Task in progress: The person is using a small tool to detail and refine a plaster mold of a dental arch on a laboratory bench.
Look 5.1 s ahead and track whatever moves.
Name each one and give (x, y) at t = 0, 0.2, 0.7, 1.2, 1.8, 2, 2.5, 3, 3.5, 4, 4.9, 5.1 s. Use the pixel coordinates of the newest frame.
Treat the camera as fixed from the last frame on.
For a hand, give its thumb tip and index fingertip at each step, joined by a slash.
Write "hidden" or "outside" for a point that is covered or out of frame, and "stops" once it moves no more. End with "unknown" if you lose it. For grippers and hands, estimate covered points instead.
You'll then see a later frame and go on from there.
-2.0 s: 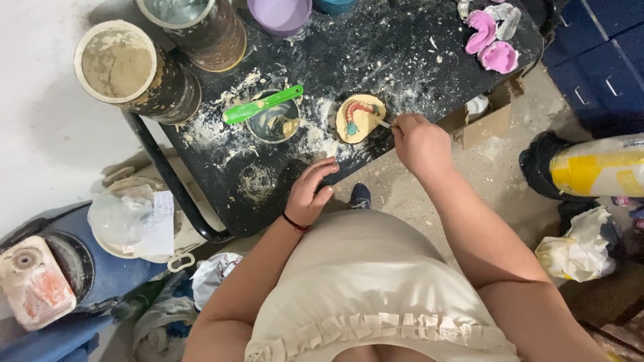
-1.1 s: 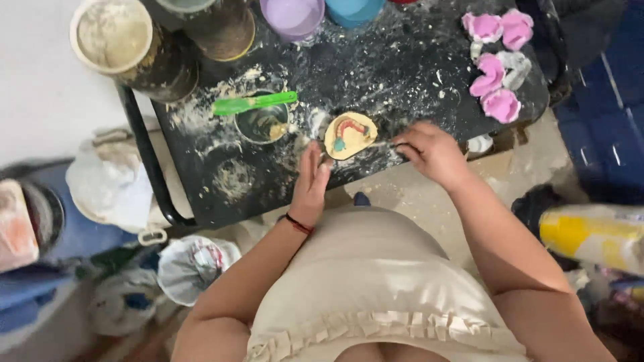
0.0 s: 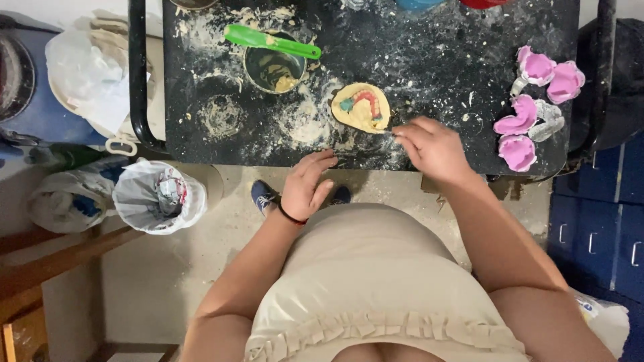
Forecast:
small metal sculpting spatula: (390, 132) (396, 127) (394, 127) (393, 122) (390, 115) (387, 128) (380, 138) (396, 134) (394, 122) stops
right hand: (398, 137)/(396, 133) (403, 131)/(403, 127) (401, 128)/(400, 124) (401, 123)/(400, 119) (399, 118)/(398, 113) (387, 138)/(387, 127) (382, 146)/(383, 139) (406, 144)/(403, 139) (404, 119)/(402, 118) stops

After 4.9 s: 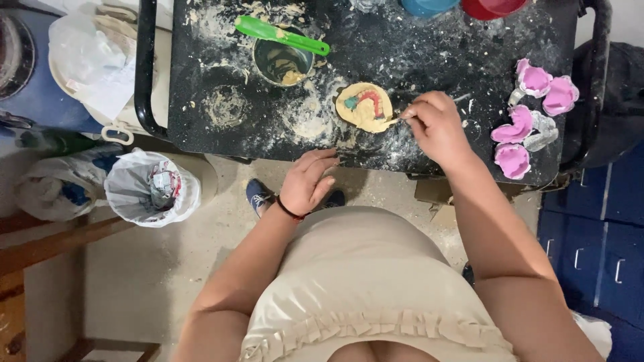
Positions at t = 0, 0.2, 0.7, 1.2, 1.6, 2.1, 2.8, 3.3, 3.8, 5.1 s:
small metal sculpting spatula: (399, 119) (400, 119) (404, 116) (404, 114) (405, 113) (405, 120) (393, 147) (388, 139) (386, 138) (325, 92)
left hand: (333, 179)/(338, 161) (332, 179)/(338, 161) (332, 179)/(338, 161) (333, 179)/(339, 162) (329, 173)/(338, 158) (348, 127)/(349, 68) (355, 144)/(355, 87) (326, 169)/(334, 139) (310, 164)/(317, 148) (307, 77)/(307, 5)
right hand: (409, 115)/(406, 116) (408, 116)/(407, 114) (414, 113)/(414, 112) (416, 114)/(414, 110) (417, 117)/(414, 112) (413, 129)/(412, 123) (397, 157)/(398, 152) (395, 147)/(394, 142) (390, 144)/(391, 141) (345, 127)/(335, 114)

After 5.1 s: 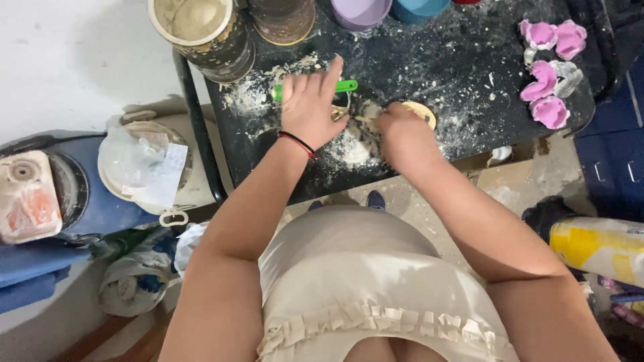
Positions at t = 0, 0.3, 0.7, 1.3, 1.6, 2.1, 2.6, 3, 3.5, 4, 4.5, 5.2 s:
small metal sculpting spatula: (368, 120) (447, 136) (414, 149) (428, 148) (425, 143) (426, 142) (432, 140) (433, 135) (438, 130) (445, 122) (346, 111) (425, 105)
left hand: (349, 114)/(336, 58) (361, 139)/(347, 75) (377, 187)/(380, 162) (373, 182)/(377, 165) (373, 182)/(378, 166) (373, 181)/(377, 167) (372, 181)/(376, 168) (371, 182)/(376, 169) (372, 180)/(376, 170) (372, 180)/(374, 170) (340, 141)/(335, 78) (365, 157)/(350, 113)
right hand: (397, 143)/(384, 135) (450, 144)/(449, 139) (421, 154)/(420, 148) (435, 151)/(436, 147) (432, 146)/(432, 141) (431, 149)/(433, 143) (441, 148)/(444, 142) (441, 144)/(443, 137) (450, 128)/(446, 130) (460, 120)/(454, 127) (376, 114)/(366, 116) (428, 111)/(428, 104)

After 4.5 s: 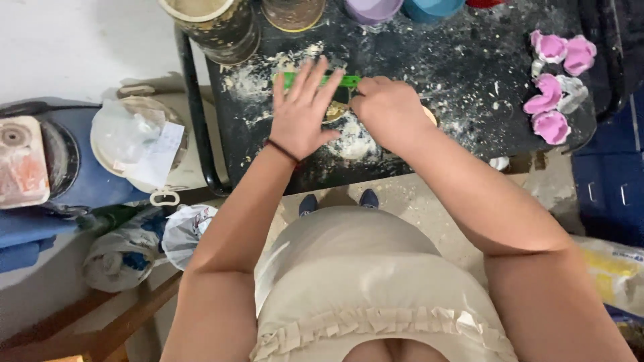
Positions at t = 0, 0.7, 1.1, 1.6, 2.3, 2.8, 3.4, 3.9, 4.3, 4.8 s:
small metal sculpting spatula: (348, 106) (428, 108) (435, 134) (449, 130) (439, 132) (437, 128) (438, 130) (438, 134) (445, 131) (451, 131)
left hand: (339, 136)/(340, 71) (362, 155)/(352, 108) (367, 187)/(370, 162) (365, 185)/(369, 169) (365, 186)/(368, 171) stops
right hand: (378, 112)/(367, 113) (430, 114)/(431, 107) (445, 137)/(443, 135) (459, 134)/(459, 130) (455, 131)/(449, 132) (457, 127)/(446, 131) (460, 129)/(447, 130) (448, 137)/(450, 134) (454, 135)/(457, 130) (459, 137)/(460, 131)

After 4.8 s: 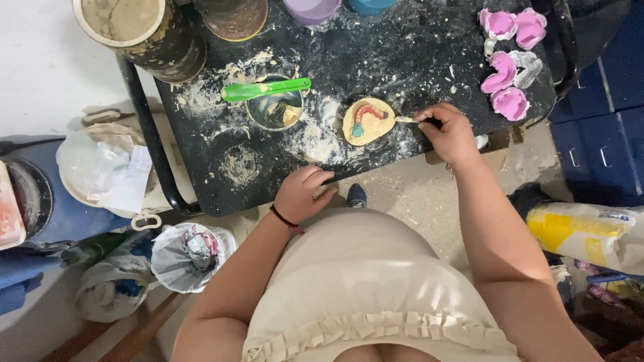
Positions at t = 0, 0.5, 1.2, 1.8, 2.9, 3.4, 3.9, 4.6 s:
small metal sculpting spatula: (411, 120) (408, 118) (398, 132) (389, 132) (310, 117) (422, 129) (387, 90) (390, 133)
yellow plaster dental arch mold: (368, 121) (368, 121) (368, 121) (368, 121) (368, 121) (370, 118) (356, 116) (355, 119)
left hand: (333, 188)/(333, 175) (333, 188)/(332, 176) (333, 189)/(333, 178) (332, 189)/(332, 179) (303, 118)/(284, 59) (364, 163)/(355, 101) (367, 184)/(344, 123) (341, 183)/(338, 160)
right hand: (419, 125)/(419, 119) (414, 125)/(416, 119) (406, 138)/(405, 134) (401, 135)/(398, 132) (346, 135)/(326, 125) (428, 125)/(415, 131) (389, 96)/(383, 96) (397, 133)/(394, 129)

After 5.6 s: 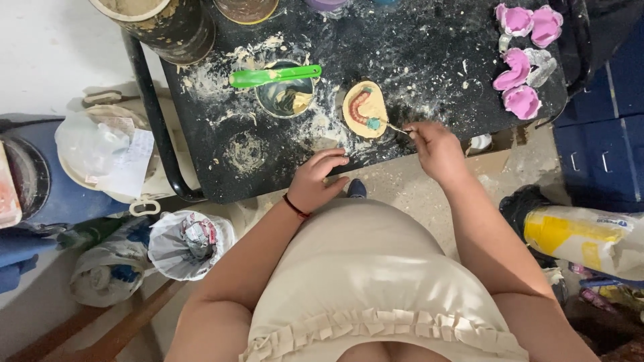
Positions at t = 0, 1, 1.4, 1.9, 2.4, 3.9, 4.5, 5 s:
small metal sculpting spatula: (399, 130) (395, 127) (391, 135) (394, 130) (398, 126) (394, 130) (402, 119) (401, 116)
right hand: (410, 133)/(406, 128) (407, 129)/(402, 124) (402, 134)/(396, 131) (403, 130)/(399, 126) (406, 128)/(403, 127) (400, 130)/(398, 127) (409, 120)/(406, 117) (408, 113)/(406, 113)

